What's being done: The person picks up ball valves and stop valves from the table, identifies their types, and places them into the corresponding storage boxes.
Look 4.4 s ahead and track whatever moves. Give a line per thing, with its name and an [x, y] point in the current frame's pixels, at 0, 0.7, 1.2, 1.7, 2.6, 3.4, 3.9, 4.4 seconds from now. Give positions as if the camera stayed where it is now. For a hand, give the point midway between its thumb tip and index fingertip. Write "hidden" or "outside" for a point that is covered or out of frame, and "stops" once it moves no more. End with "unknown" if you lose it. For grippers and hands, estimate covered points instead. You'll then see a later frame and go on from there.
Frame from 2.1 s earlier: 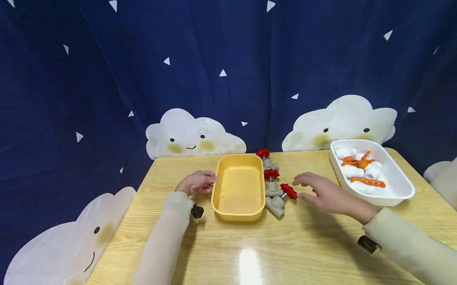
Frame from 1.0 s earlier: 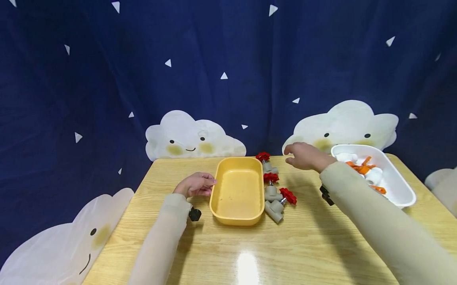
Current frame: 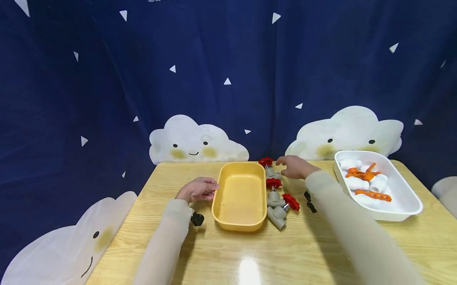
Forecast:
gray stop valve with red handwheel: [269, 169] [267, 168] [267, 167] [268, 167] [274, 162] [281, 157] [276, 164] [266, 173]
right hand: [281, 168] [274, 175] [271, 173] [271, 173] [278, 164] [284, 164] [282, 171] [273, 179]

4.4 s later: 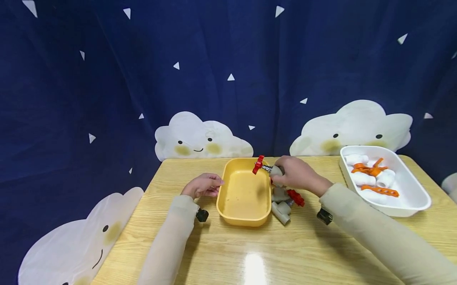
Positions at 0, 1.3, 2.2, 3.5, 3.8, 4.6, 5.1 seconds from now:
gray stop valve with red handwheel: [270, 169] [253, 172] [246, 172] [242, 175] [242, 174] [246, 175] [246, 175]
right hand: [277, 175] [261, 176] [254, 176] [252, 180] [250, 177] [248, 166] [268, 162]

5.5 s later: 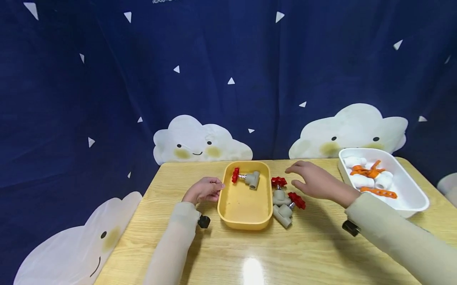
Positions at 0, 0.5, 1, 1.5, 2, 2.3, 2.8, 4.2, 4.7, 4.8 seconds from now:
gray stop valve with red handwheel: [288, 210] [288, 210] [288, 210] [286, 213] [287, 213] [289, 213] [302, 213] [311, 205] stops
right hand: [290, 177] [309, 193] [300, 205] [286, 215] [284, 217] [291, 215] [302, 220] [313, 213] [318, 215] [318, 215]

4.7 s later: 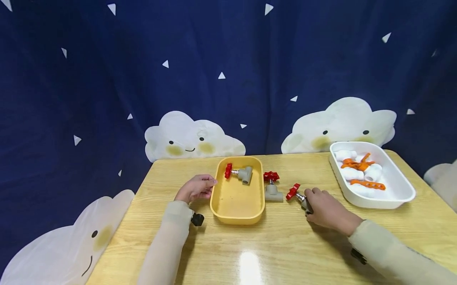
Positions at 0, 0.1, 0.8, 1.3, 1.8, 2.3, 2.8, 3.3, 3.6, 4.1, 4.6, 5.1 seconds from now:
gray stop valve with red handwheel: [302, 199] [302, 200] [302, 200] [305, 193] [304, 182] [303, 178] [298, 176] [283, 175] [272, 181] [257, 180] [240, 177] [236, 181]
right hand: [309, 209] [309, 209] [307, 207] [308, 199] [308, 189] [306, 186] [300, 183] [287, 182] [278, 188] [263, 185] [247, 184] [243, 184]

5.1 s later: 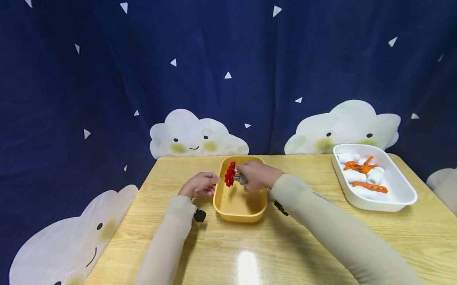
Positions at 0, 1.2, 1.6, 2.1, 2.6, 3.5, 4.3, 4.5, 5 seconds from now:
right hand: [246, 182] [244, 187] [240, 186] [240, 187] [244, 188] [248, 187] [246, 180] [248, 174] [263, 162]

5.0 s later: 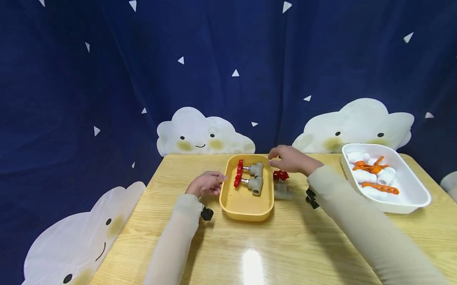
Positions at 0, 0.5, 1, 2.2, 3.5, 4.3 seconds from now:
gray stop valve with red handwheel: [281, 186] [281, 186] [281, 186] [290, 185] [300, 186] [302, 187]
right hand: [270, 161] [292, 166] [286, 189] [295, 198] [306, 192] [306, 192]

